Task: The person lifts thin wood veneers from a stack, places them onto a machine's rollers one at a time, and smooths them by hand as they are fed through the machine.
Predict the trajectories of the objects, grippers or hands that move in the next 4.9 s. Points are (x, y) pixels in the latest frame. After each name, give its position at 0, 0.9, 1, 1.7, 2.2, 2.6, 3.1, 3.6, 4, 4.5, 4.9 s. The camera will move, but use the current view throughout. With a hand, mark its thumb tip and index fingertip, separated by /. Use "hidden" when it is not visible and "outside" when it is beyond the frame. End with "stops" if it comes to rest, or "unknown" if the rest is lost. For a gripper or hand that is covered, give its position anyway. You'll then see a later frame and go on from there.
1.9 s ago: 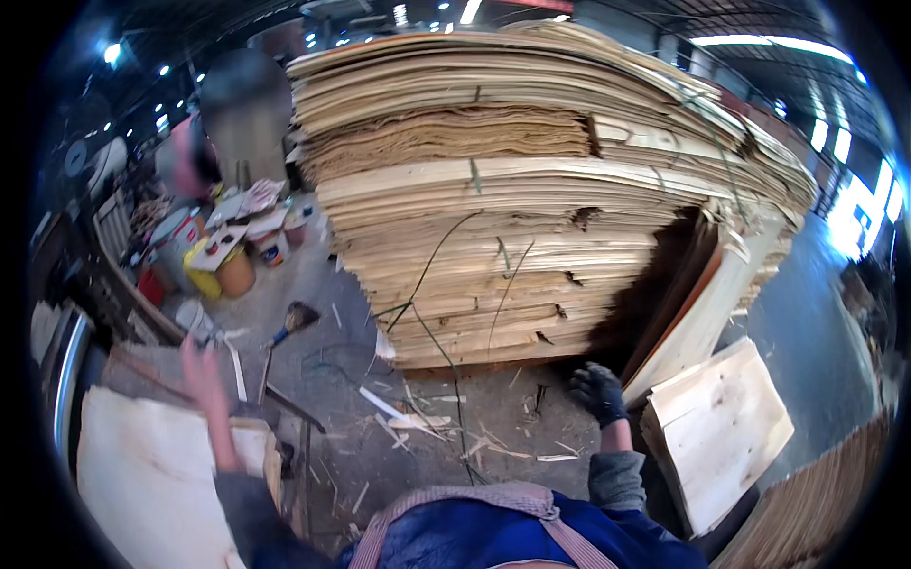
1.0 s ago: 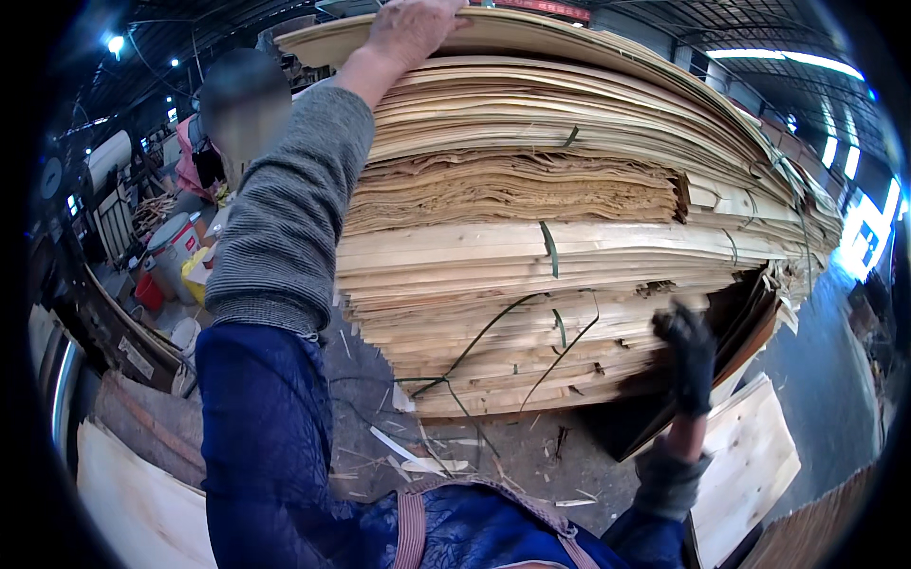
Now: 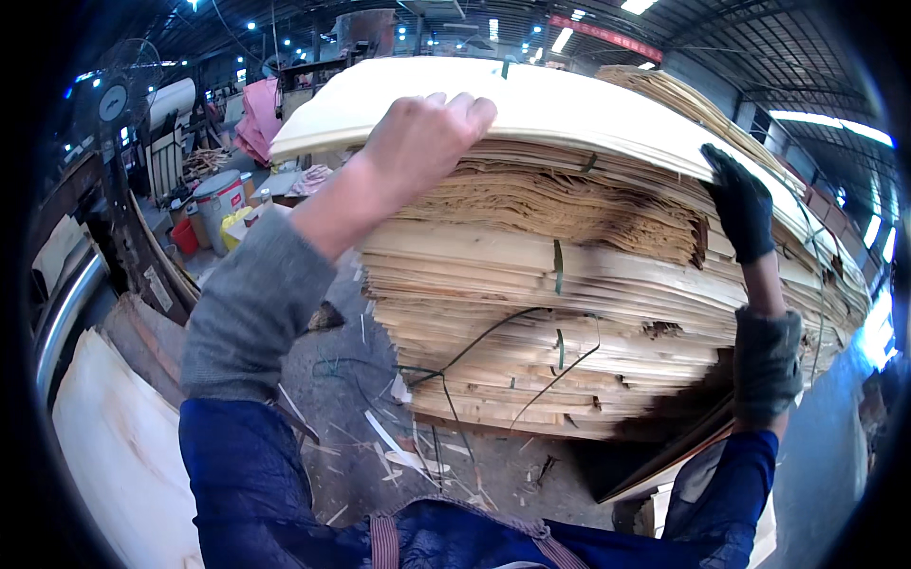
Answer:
bundle of pale veneer sheets: (527, 102) (381, 197) (369, 194) (260, 311) hidden (211, 517) (259, 525) (244, 527) (226, 488) (189, 513) (135, 507)
left hand: (453, 120)/(469, 108) (230, 402)/(222, 362) (227, 409)/(246, 350) (133, 381)/(128, 349) unknown
right hand: (713, 179)/(709, 149) (662, 323)/(670, 300) (638, 338)/(647, 311) (565, 470)/(583, 432) outside outside (466, 485)/(468, 476) (454, 475)/(453, 473) (486, 500)/(485, 488) outside (228, 531)/(235, 521)

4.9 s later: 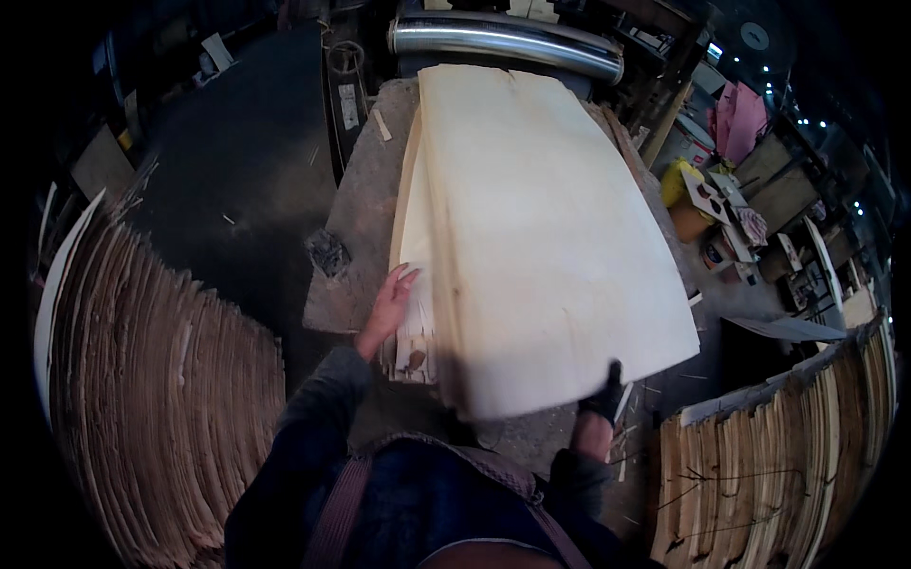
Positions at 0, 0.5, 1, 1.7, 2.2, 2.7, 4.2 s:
bundle of pale veneer sheets: (541, 228) (525, 210) hidden hidden hidden hidden hidden
plain pale veneer sheet: hidden hidden (527, 200) (516, 175) (519, 106) hidden hidden
pale veneer sheet with dark knots: hidden hidden hidden (457, 315) (457, 315) (515, 194) (520, 75)
left hand: (405, 283)/(410, 269) (396, 280)/(381, 269) (366, 245)/(367, 235) (369, 225)/(369, 205) (396, 290)/(382, 278) (402, 261)/(403, 231) (372, 265)/(372, 253)
right hand: (620, 361)/(608, 354) (537, 348)/(525, 348) (527, 338)/(518, 347) (560, 292)/(546, 298) (514, 184)/(505, 184) (515, 332)/(497, 334) (505, 324)/(487, 324)

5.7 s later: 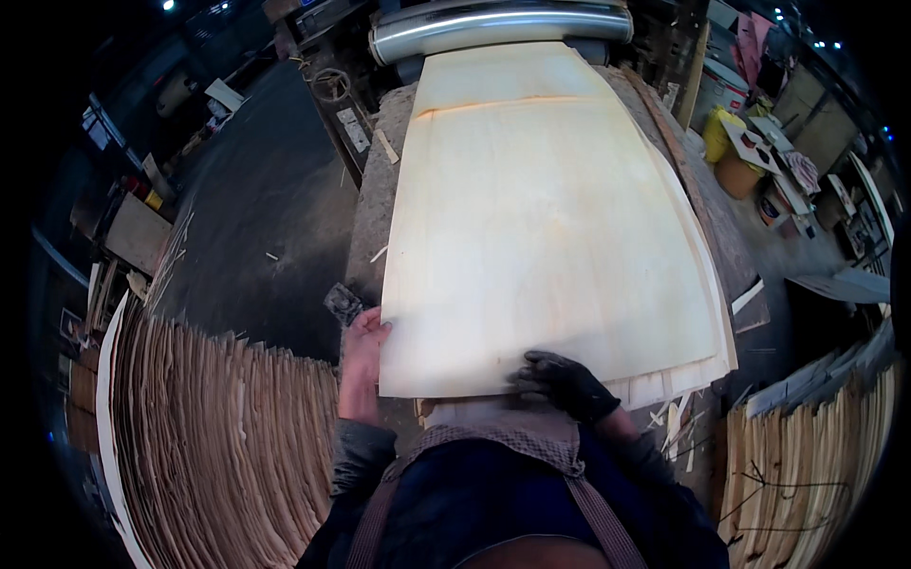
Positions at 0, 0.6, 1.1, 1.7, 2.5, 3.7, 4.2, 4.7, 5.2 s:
cream veneer sheet: (534, 242) (526, 209) (535, 124) (507, 69) hidden hidden hidden hidden hidden
brownish grained veneer sheet: hidden hidden (525, 292) (531, 234) (529, 157) hidden hidden hidden hidden
grey-streaked veneer sheet: hidden hidden hidden hidden (522, 331) (527, 212) (532, 128) (514, 75) hidden
grey-streaked veneer sheet: hidden hidden hidden hidden hidden hidden (531, 300) (541, 236) (535, 215)
left hand: (389, 324)/(388, 312) (369, 312)/(359, 283) (426, 346)/(396, 327) (383, 323)/(373, 306) (420, 323)/(401, 300) (381, 299)/(378, 268) (429, 334)/(398, 314) (401, 320)/(400, 295) (383, 295)/(378, 264)
right hand: (546, 362)/(529, 356) (568, 382)/(570, 373) (559, 205)/(548, 201) (554, 387)/(539, 386) (565, 255)/(557, 259) (571, 376)/(565, 373) (558, 216)/(551, 216) (543, 363)/(527, 356) (572, 386)/(565, 382)

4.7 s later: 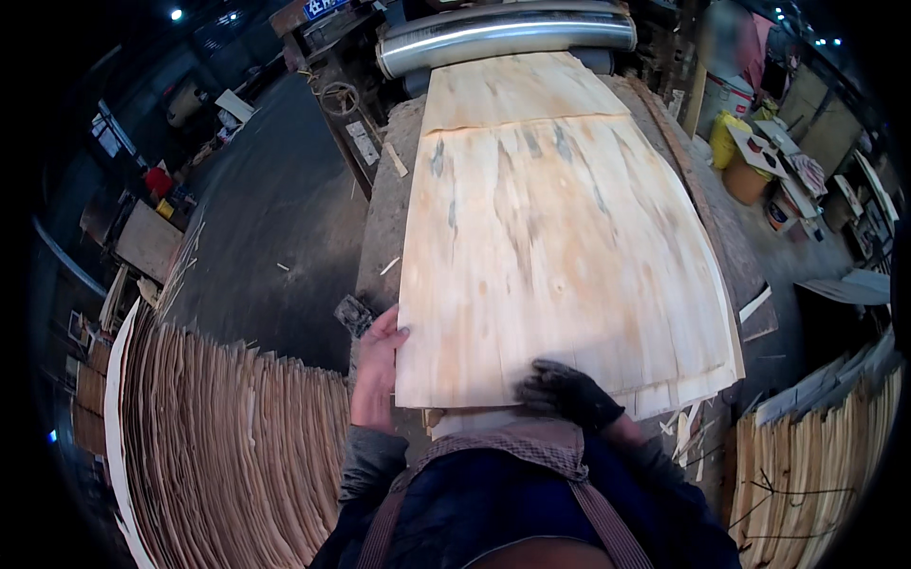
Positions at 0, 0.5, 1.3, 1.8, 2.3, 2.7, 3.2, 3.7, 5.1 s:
grey-streaked veneer sheet: (548, 249) (541, 228) (536, 112) (536, 112) hidden hidden hidden hidden hidden
brown-flecked veneer sheet: hidden hidden (559, 260) (544, 251) (546, 207) (543, 140) (517, 87) hidden hidden
striped knotty veneer sheet: hidden hidden hidden hidden (500, 383) (500, 383) (553, 249) (515, 240) (495, 74)
left hand: (411, 331)/(410, 306) (392, 306)/(388, 276) (434, 344)/(415, 329) (399, 322)/(397, 295) (393, 315)/(389, 306) (441, 354)/(411, 335) (406, 346)/(398, 324) (374, 319)/(370, 288) (386, 325)/(382, 295)
right hand: (550, 374)/(534, 367) (578, 397)/(572, 392) (537, 274)/(532, 269) (565, 402)/(550, 399) (573, 337)/(560, 338) (552, 231)/(542, 227) (555, 374)/(540, 364) (577, 392)/(568, 391) (575, 395)/(566, 395)

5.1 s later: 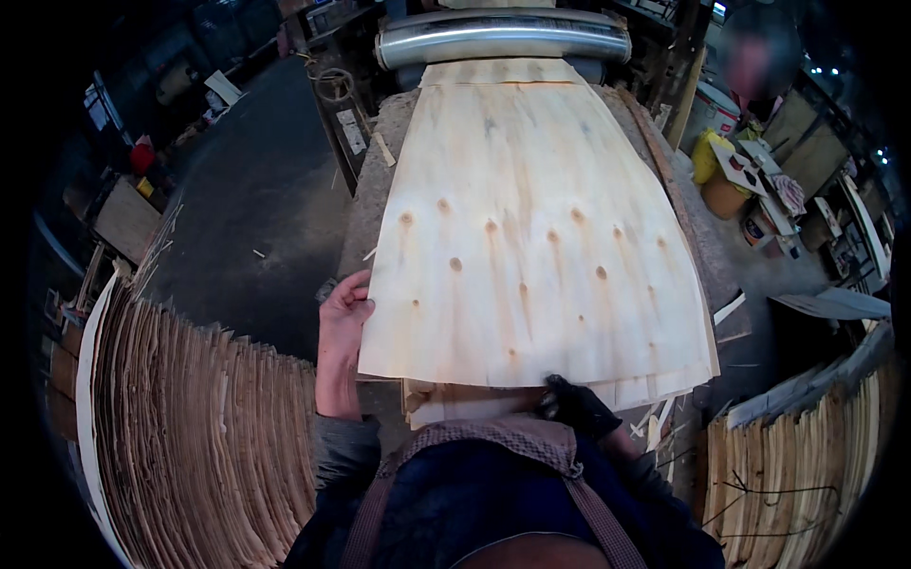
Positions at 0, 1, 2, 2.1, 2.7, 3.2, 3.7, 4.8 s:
veneer sheet with brown knots: (527, 228) (518, 116) hidden hidden hidden hidden hidden hidden
pale veneer sheet with ragged end: hidden (536, 253) (552, 205) (554, 179) (542, 86) (542, 86) hidden hidden
veneer sheet with two reddish knots: hidden hidden (533, 354) (533, 354) (533, 354) (552, 244) (547, 223) (519, 86)
left hand: (371, 306)/(368, 276) (417, 347)/(409, 324) (403, 316)/(398, 287) (416, 332)/(406, 305) (424, 349)/(416, 326) (414, 329)/(412, 297) (397, 307)/(391, 280) (455, 348)/(438, 318)
right hand: (554, 385)/(545, 386) (538, 258)/(525, 251) (574, 319)/(568, 324) (568, 286)/(561, 290) (543, 261)/(533, 253) (571, 384)/(554, 382) (590, 380)/(573, 380) (568, 382)/(549, 376)

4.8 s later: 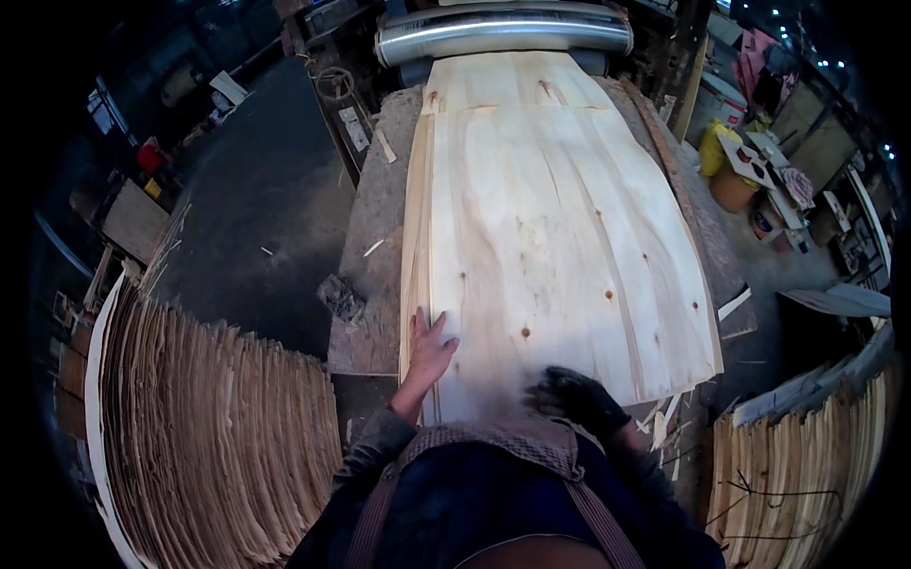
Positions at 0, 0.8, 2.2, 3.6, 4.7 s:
white veneer sheet with small knots: (555, 249) (551, 236) (550, 107) hidden hidden
pale streaked veneer sheet: hidden hidden (551, 259) (549, 158) (497, 64)
pale knotted veneer sheet: hidden hidden hidden (548, 331) (548, 243)
left hand: (454, 343)/(438, 313) (433, 321)/(437, 305) (438, 334)/(415, 313) (445, 338)/(422, 312) (437, 309)/(427, 283)
right hand: (565, 378)/(547, 372) (594, 426)/(585, 423) (548, 240)/(538, 235) (568, 235)/(560, 238) (589, 406)/(572, 407)

